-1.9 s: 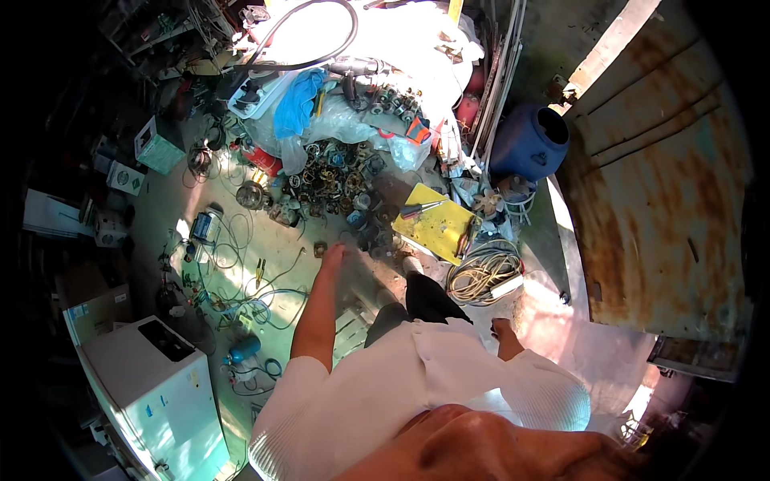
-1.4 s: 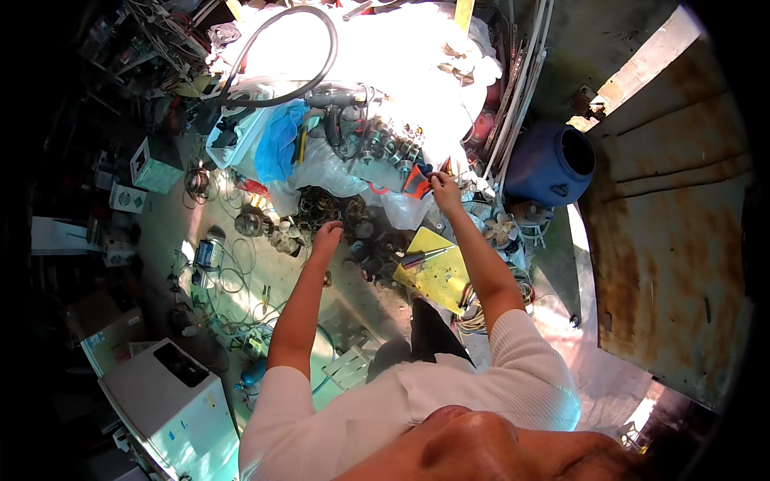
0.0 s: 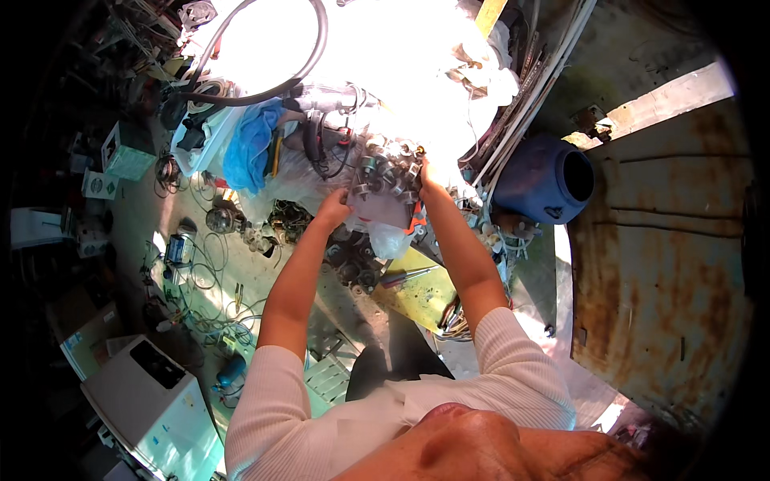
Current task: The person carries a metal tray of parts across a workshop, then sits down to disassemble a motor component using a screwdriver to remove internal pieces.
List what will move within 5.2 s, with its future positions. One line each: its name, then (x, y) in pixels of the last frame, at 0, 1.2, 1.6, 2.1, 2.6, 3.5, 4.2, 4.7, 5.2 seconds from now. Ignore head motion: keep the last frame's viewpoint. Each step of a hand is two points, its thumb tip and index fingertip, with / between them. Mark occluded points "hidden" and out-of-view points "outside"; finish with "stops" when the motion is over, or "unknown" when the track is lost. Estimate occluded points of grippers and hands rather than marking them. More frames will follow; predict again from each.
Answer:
flat metal tray: (385, 184) (377, 226) (359, 261) (321, 356) (309, 433) outside outside outside outside
bunch of metal motor rotors: (389, 168) (376, 217) (355, 254) (315, 355) (303, 435) outside outside outside outside
left hand: (356, 208)/(352, 193) (353, 269)/(349, 257) (345, 312)/(336, 298) (338, 394)/(325, 386) (351, 451)/(341, 450) outside outside outside outside
right hand: (411, 150)/(398, 150) (409, 196)/(400, 200) (388, 228)/(382, 231) (326, 314)/(327, 313) (283, 405)/(287, 402) outside outside outside outside

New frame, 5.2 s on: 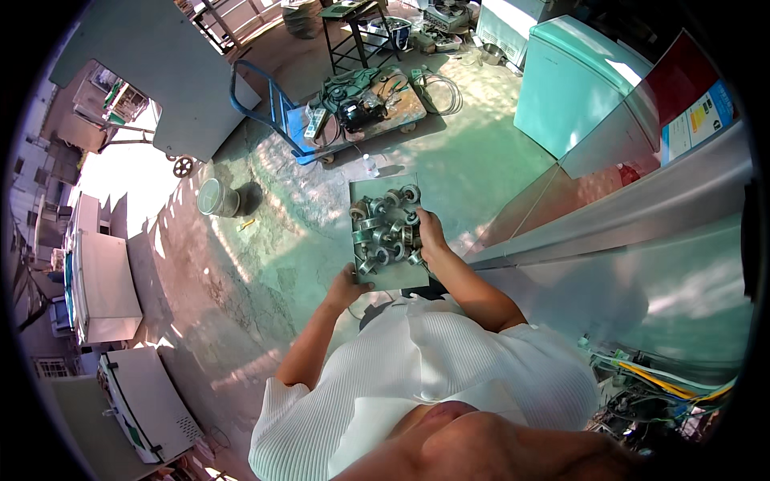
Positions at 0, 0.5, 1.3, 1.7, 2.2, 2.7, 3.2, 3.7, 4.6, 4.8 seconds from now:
flat metal tray: (389, 233) (427, 126) (462, 39) (449, 20) (422, 8) (407, 24) (399, 35) (398, 30) (392, 20) (395, 21)
bunch of metal motor rotors: (386, 227) (427, 125) (461, 38) (448, 20) (422, 7) (405, 20) (396, 32) (382, 24) stops
left hand: (371, 285)/(363, 269) (399, 164)/(397, 152) (451, 48)/(447, 48) (444, 30)/(438, 31) (421, 15)/(415, 16) (405, 30)/(401, 31) (401, 41)/(396, 43) (397, 29)/(396, 33) (392, 21)/(392, 25) (395, 21)/(394, 24)
right hand: (416, 205)/(409, 211) (456, 114)/(449, 117) (481, 35)/(476, 41) (465, 15)/(456, 18) (434, 3)/(429, 7) (417, 18)/(415, 22) (401, 26)/(403, 33) (401, 28)/(402, 32) (398, 18)/(396, 19) (403, 18)/(400, 20)

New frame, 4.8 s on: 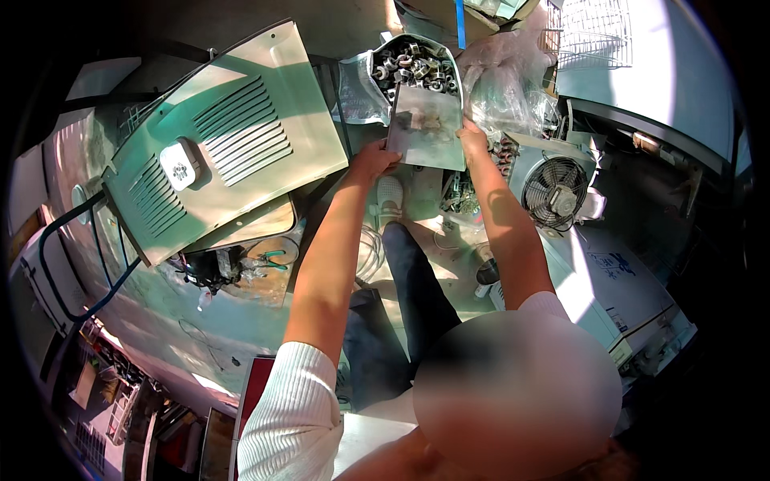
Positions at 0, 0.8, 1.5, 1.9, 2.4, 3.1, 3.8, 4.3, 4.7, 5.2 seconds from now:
flat metal tray: (427, 126) (266, 375) (249, 423) (210, 422) (204, 428) (216, 439) (251, 450) (265, 455) (276, 465) (289, 467)
left hand: (402, 153)/(401, 147) (282, 407)/(283, 392) (265, 435)/(264, 430) (221, 431)/(220, 426) (209, 433)/(209, 430) (216, 444)/(219, 439) (250, 453)/(252, 449) (267, 458)/(267, 455) (276, 467)/(276, 465) (291, 470)/(291, 467)
right hand: (454, 132)/(455, 114) (271, 369)/(258, 352) (280, 301)/(289, 293) (165, 347)/(166, 343) (161, 369)/(162, 365) (154, 382)/(154, 382) (196, 415)/(196, 414) (204, 415)/(204, 414) (259, 456)/(260, 453) (279, 468)/(280, 466)

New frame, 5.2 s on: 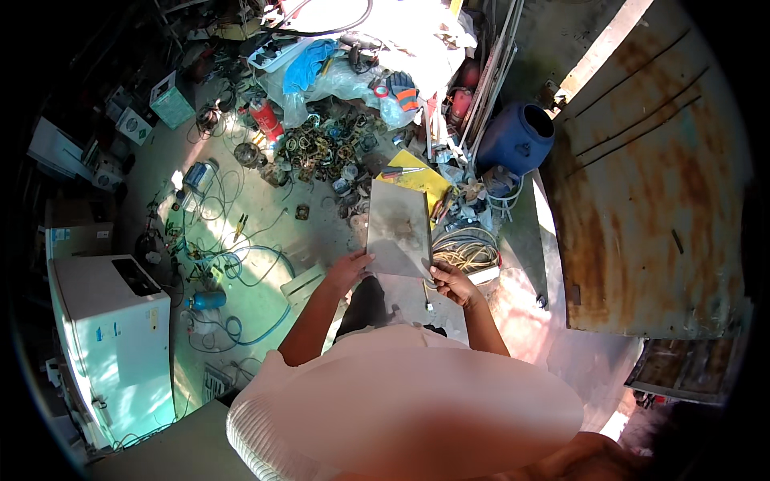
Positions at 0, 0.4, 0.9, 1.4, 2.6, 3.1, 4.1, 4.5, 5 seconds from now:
flat metal tray: (398, 230) (391, 138) (384, 82) (395, 82) (388, 85) stops
round metal motor cover: hidden hidden hidden hidden hidden (344, 200) (357, 206) (342, 212) (352, 218)
left hand: (369, 253)/(375, 248) (337, 171)/(337, 170) (277, 215)/(277, 221) (296, 191)/(295, 196) (284, 190)/(282, 189) (319, 221)/(321, 214) (285, 186)/(283, 176) (272, 193)/(271, 183) (304, 193)/(304, 183)
right hand: (432, 266)/(426, 263) (421, 177)/(417, 176) (403, 112)/(402, 112) (403, 109)/(403, 110) (338, 207)/(341, 208) (329, 212)/(332, 206) (345, 213)/(346, 207) (331, 214)/(333, 207) (343, 219)/(344, 215)

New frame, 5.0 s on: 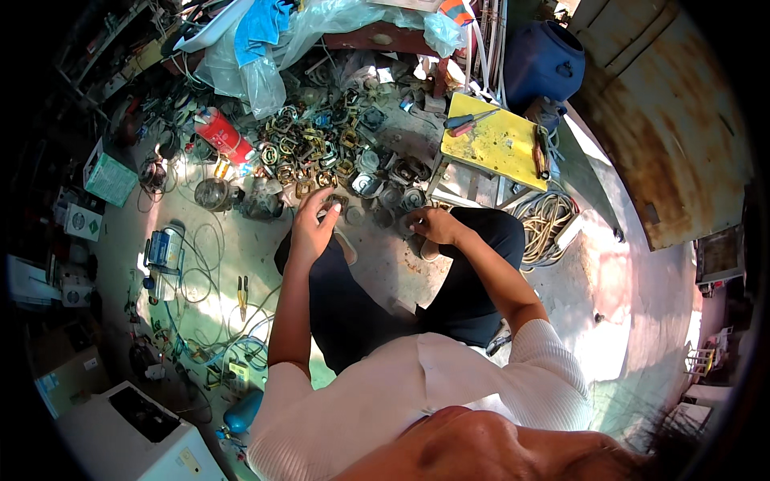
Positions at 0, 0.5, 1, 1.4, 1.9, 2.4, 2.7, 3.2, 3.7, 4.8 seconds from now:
square black cooling fan with blue label: (372, 118) (372, 118) (372, 118) (372, 118) (372, 118) (370, 119) (358, 96) (353, 131) (352, 135) (424, 133)
left hand: (338, 207)/(330, 190) (380, 163)/(375, 146) (287, 158)/(284, 151) (276, 154)/(262, 153) (274, 150)/(261, 148) (273, 152)/(263, 146) (278, 149)/(269, 145) (284, 148)/(275, 143) stops
right hand: (413, 229)/(409, 221) (384, 200)/(385, 198) (384, 157)/(389, 157) (397, 142)/(401, 139) (390, 126)/(394, 121) (386, 121)/(392, 123) (373, 116)/(376, 109) (371, 144)/(372, 151) (365, 147)/(364, 151) (432, 146)/(432, 150)

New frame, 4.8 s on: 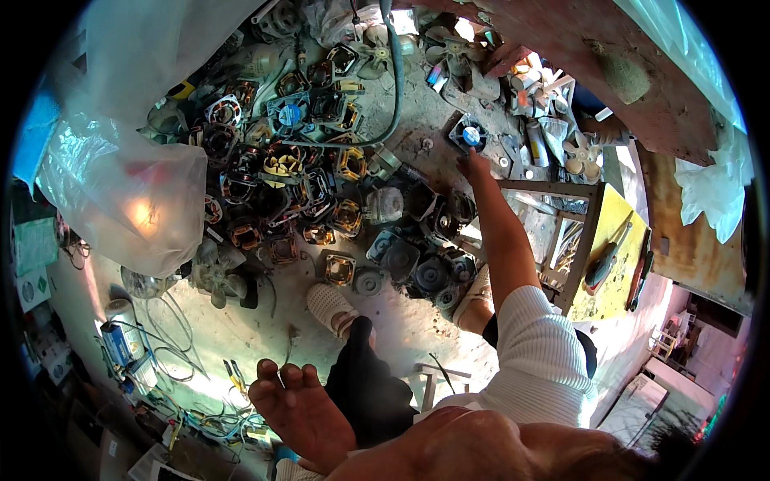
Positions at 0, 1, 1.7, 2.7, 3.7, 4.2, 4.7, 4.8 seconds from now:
square black cooling fan with blue label: (290, 115) (290, 115) (290, 115) (290, 115) (361, 104) (474, 133) stops
left hand: (285, 402)/(261, 385) (276, 408)/(264, 380) (290, 387)/(275, 378) (275, 383)/(261, 370) (273, 398)/(263, 378) (266, 402)/(264, 377) (267, 403)/(270, 375) (274, 403)/(276, 376)
right hand: (470, 147)/(467, 150) (447, 113)/(451, 96) (399, 111)/(398, 113) (321, 133)/(327, 129) (384, 122)/(395, 110) (487, 151)/(480, 154) (485, 156)/(478, 157) (479, 152)/(471, 156)

